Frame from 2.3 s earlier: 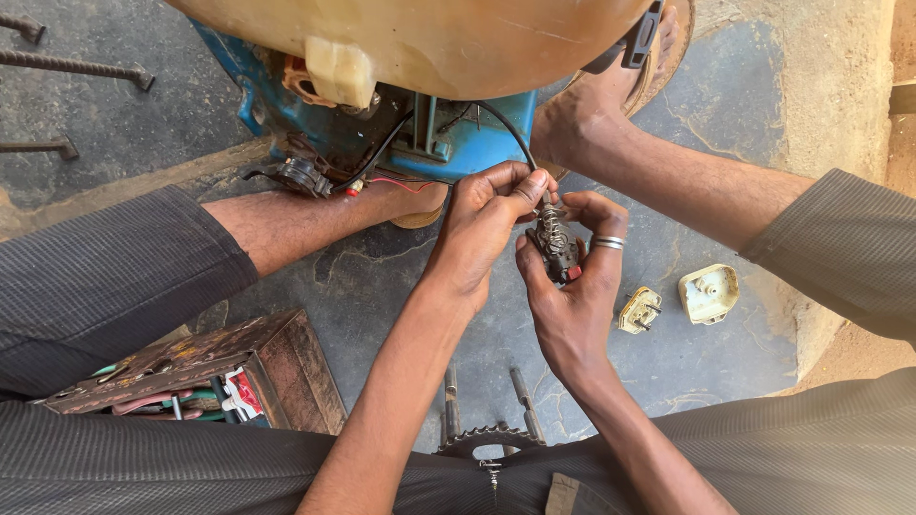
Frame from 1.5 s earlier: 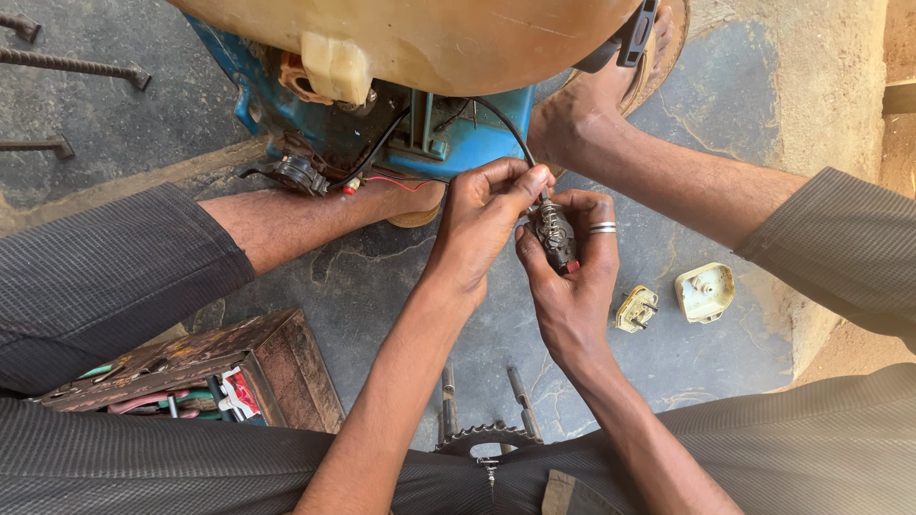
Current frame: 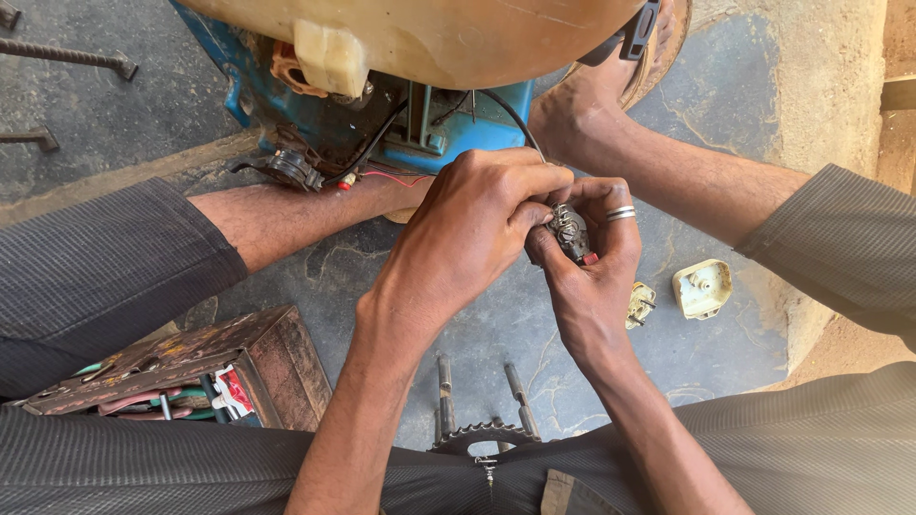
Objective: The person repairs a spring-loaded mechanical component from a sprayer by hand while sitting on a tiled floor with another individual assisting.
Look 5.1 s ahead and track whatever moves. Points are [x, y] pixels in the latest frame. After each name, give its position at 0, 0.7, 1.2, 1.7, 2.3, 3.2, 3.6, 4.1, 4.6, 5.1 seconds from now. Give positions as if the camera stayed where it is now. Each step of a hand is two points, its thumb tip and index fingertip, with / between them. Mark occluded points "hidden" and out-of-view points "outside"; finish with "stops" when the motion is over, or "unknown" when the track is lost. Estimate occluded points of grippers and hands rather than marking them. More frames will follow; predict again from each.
left hand: [548, 211]/[565, 186] [552, 209]/[572, 182] [556, 206]/[563, 184] [556, 198]/[568, 184] [557, 194]/[565, 182] [559, 158]/[564, 132] [554, 151]/[543, 124] [561, 145]/[546, 130] [535, 125]/[538, 143] [541, 130]/[536, 147]

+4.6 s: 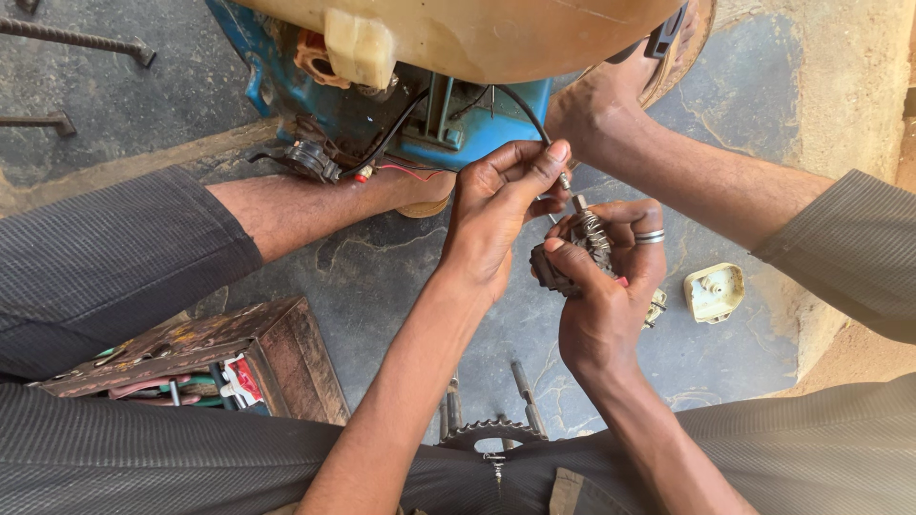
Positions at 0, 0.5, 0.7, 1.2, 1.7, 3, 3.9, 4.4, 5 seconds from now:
dark carburetor with coil spring, red tab and attached cable: [584, 255] [577, 250] [579, 245] [575, 236] [574, 228] [552, 239] [552, 235] [551, 227] [541, 222]
left hand: [559, 151]/[561, 168] [565, 156]/[558, 171] [558, 157]/[551, 171] [565, 163]/[554, 179] [572, 156]/[573, 170] [556, 163]/[561, 190] [550, 232]/[558, 199] [530, 216]/[549, 181] [523, 206]/[542, 178]
right hand: [555, 245]/[596, 222] [549, 243]/[583, 222] [546, 240]/[577, 220] [550, 230]/[581, 203] [543, 212]/[580, 190] [555, 292]/[566, 210] [548, 280]/[575, 211] [537, 273]/[569, 189] [525, 268]/[558, 202]

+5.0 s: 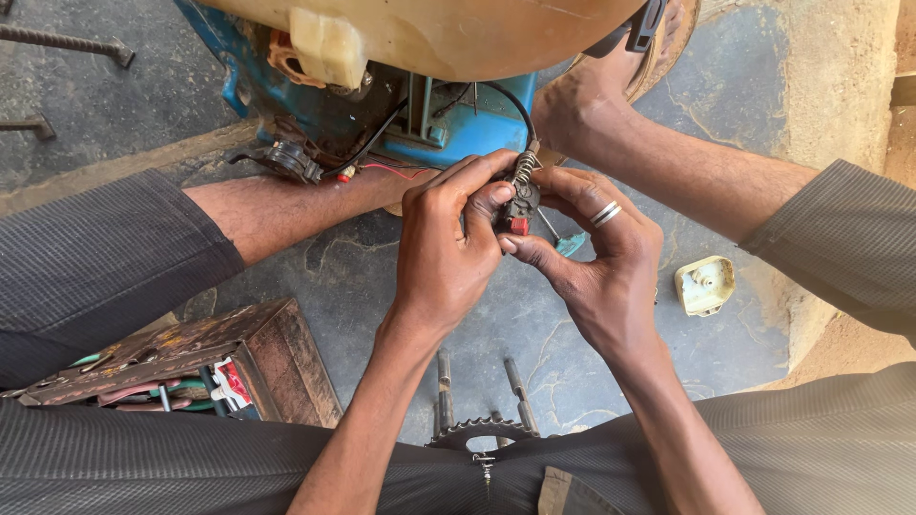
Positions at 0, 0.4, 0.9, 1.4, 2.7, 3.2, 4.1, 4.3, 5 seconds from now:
left hand: [498, 185]/[517, 156] [480, 196]/[516, 160] [548, 231]/[515, 166] [537, 226]/[519, 174] [517, 163]/[520, 164] [527, 180]/[528, 167] [523, 167]/[529, 165] [508, 175]/[515, 165] [488, 199]/[512, 164]
right hand: [500, 251]/[534, 180] [495, 253]/[524, 187] [495, 230]/[532, 174] [506, 220]/[533, 171] [496, 224]/[533, 182] [496, 225]/[533, 180] [494, 222]/[533, 173] [500, 226]/[532, 174] [499, 235]/[528, 175]

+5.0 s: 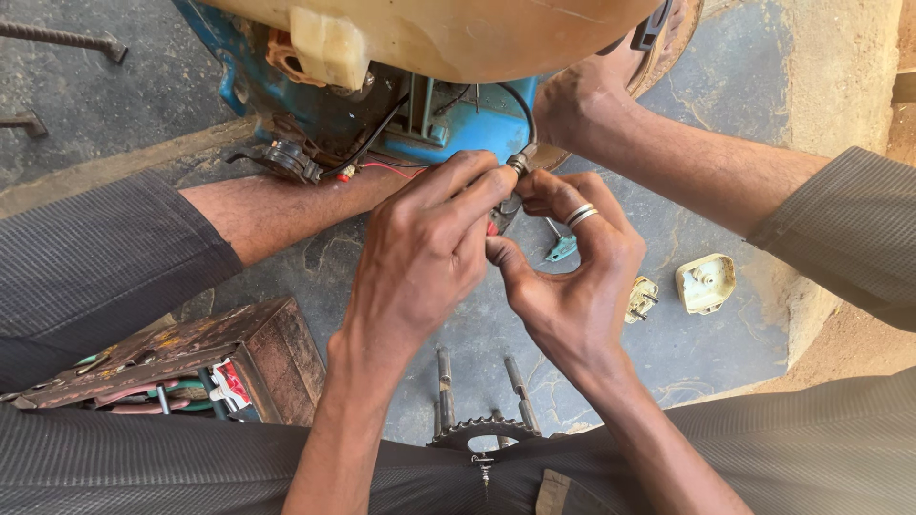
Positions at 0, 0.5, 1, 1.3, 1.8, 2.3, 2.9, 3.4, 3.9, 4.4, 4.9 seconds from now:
left hand: [483, 203]/[508, 169] [473, 209]/[502, 168] [478, 193]/[504, 172] [454, 197]/[498, 167] [451, 199]/[494, 167] [498, 192]/[495, 180] [492, 189]/[499, 171] [501, 177]/[508, 181] [513, 171]/[519, 168] [528, 248]/[525, 168] [537, 253]/[525, 167]
right hand: [493, 241]/[523, 181] [494, 241]/[520, 186] [499, 248]/[517, 189] [482, 244]/[520, 188] [483, 245]/[521, 186] [483, 238]/[524, 171] [479, 240]/[530, 179] [486, 234]/[528, 186] [490, 236]/[533, 193] [517, 228]/[545, 178] [505, 233]/[547, 173]

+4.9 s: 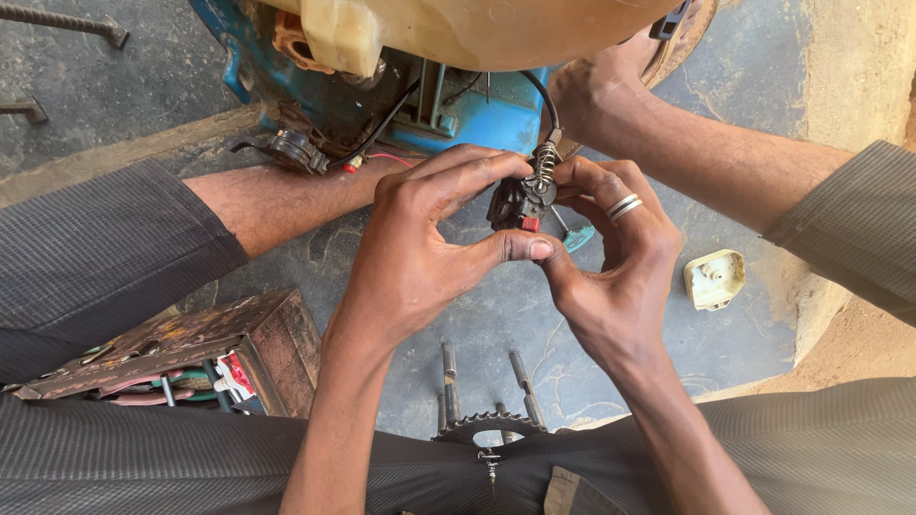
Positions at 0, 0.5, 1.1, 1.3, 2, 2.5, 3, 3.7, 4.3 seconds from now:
left hand: [546, 253]/[530, 165] [545, 247]/[530, 176] [537, 253]/[514, 177] [543, 255]/[523, 188] [564, 246]/[545, 181] [562, 244]/[548, 179] [570, 237]/[555, 178] [567, 240]/[548, 184] [567, 243]/[546, 190]
right hand: [512, 233]/[553, 170] [519, 231]/[562, 156] [564, 222]/[558, 163] [561, 204]/[561, 171] [564, 205]/[583, 172] [561, 205]/[580, 170] [571, 202]/[598, 160] [572, 204]/[588, 171] [568, 205]/[582, 170]

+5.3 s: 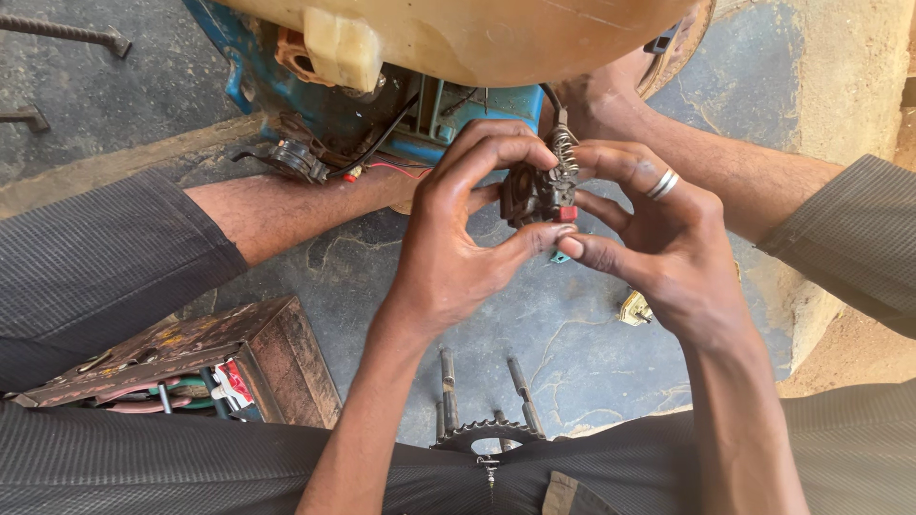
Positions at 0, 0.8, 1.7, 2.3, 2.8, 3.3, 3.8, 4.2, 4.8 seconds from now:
left hand: [564, 233]/[552, 167] [566, 245]/[565, 130] [546, 173]/[551, 149] [542, 171]/[548, 156] [540, 183]/[549, 159] [544, 183]/[547, 174] [538, 186]/[537, 171] [536, 181]/[537, 170] [534, 126]/[553, 107]
right hand: [565, 250]/[576, 161] [552, 242]/[568, 154] [531, 243]/[563, 172] [533, 232]/[569, 165] [533, 232]/[567, 163] [528, 248]/[557, 176] stops

